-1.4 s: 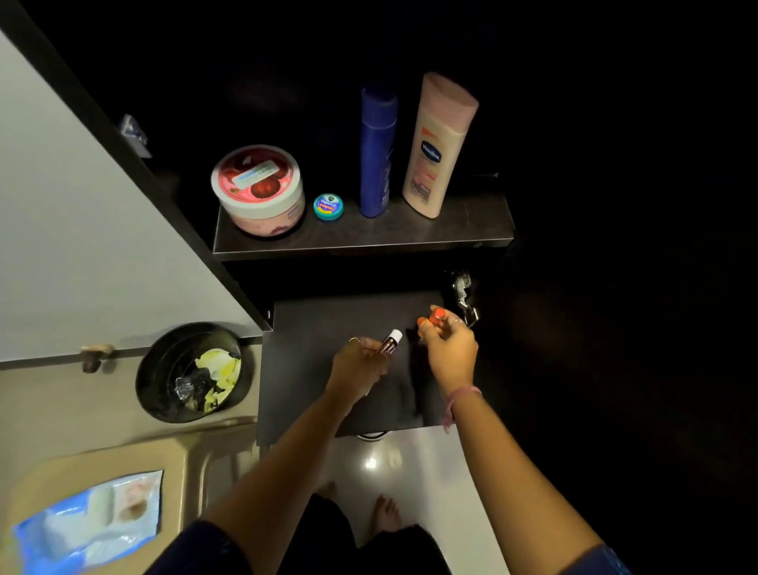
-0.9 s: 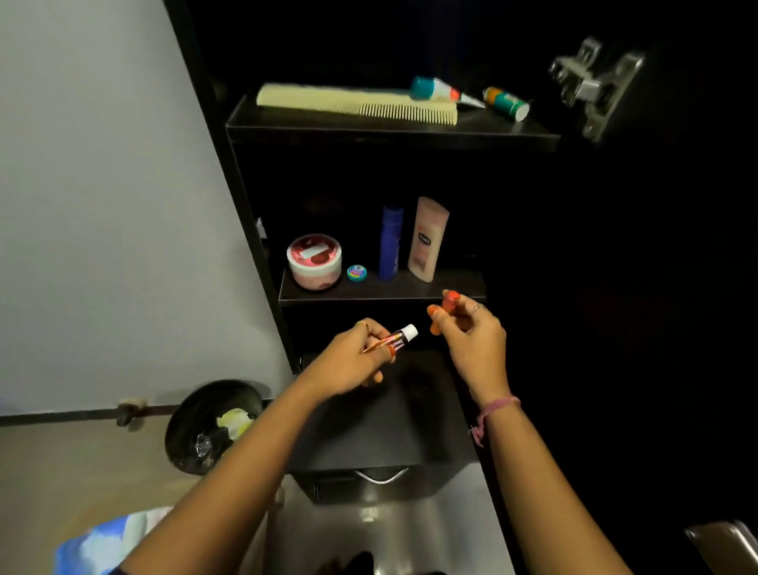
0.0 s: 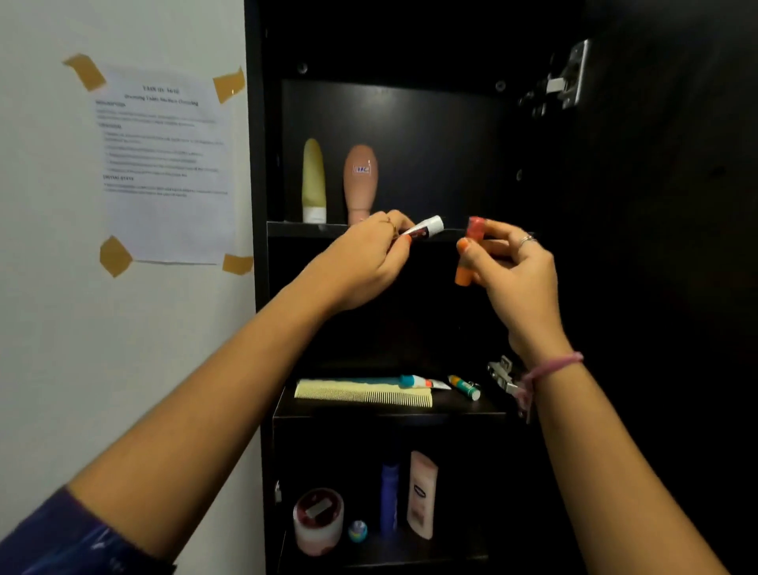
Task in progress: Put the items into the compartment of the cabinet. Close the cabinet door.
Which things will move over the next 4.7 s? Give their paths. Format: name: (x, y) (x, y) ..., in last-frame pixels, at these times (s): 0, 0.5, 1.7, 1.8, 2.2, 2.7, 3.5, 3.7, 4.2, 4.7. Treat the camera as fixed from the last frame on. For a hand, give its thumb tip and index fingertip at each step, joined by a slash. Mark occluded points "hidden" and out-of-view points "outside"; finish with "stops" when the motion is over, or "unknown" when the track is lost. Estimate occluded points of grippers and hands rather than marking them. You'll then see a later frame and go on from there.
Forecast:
small tube with white cap: (422, 229) (432, 212) (432, 220) (432, 220) (432, 220) hidden hidden hidden hidden hidden
orange and red lip balm stick: (469, 250) (480, 199) (475, 203) (475, 203) (475, 203) hidden hidden hidden hidden hidden
black mirrored cabinet door: (669, 308) (669, 308) (669, 308) (669, 308) (669, 308) (669, 308) (669, 308) (669, 308) (669, 308) outside
left hand: (411, 231)/(416, 229) (416, 212)/(425, 208) (434, 224)/(438, 185) (432, 247)/(437, 203) (380, 351)/(382, 301) outside/(252, 529) outside outside outside outside
right hand: (463, 241)/(472, 222) (476, 188)/(479, 182) (490, 211)/(512, 176) (493, 225)/(512, 192) (458, 314)/(470, 283) outside/(448, 540) outside outside outside outside

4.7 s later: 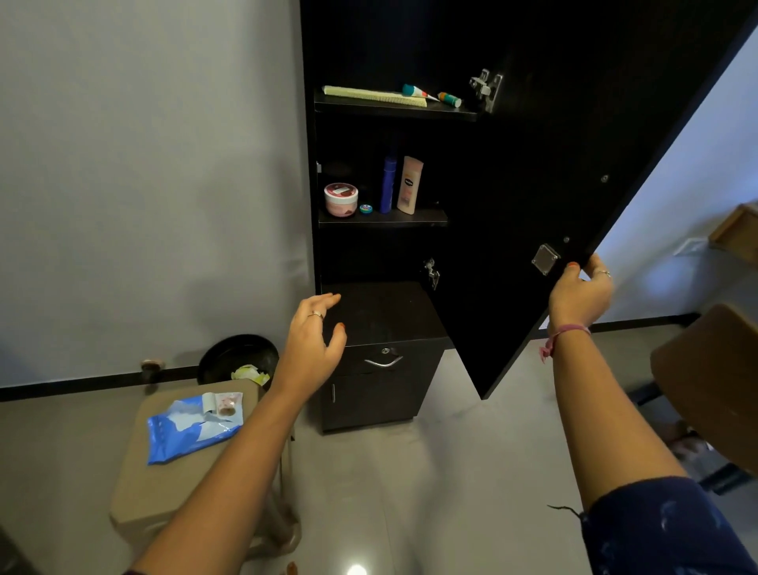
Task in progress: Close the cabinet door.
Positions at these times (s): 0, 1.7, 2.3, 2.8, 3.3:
black mirrored cabinet door: (566, 160) (416, 109) (394, 89) (383, 92) (369, 81)
left hand: (340, 321)/(336, 291) (257, 225)/(262, 204) (314, 156)/(312, 131) (315, 140)/(310, 118) (282, 156)/(279, 131)
right hand: (577, 264)/(591, 254) (319, 185)/(332, 190) (300, 185)/(313, 178) (296, 190)/(304, 189) (291, 178)/(304, 154)

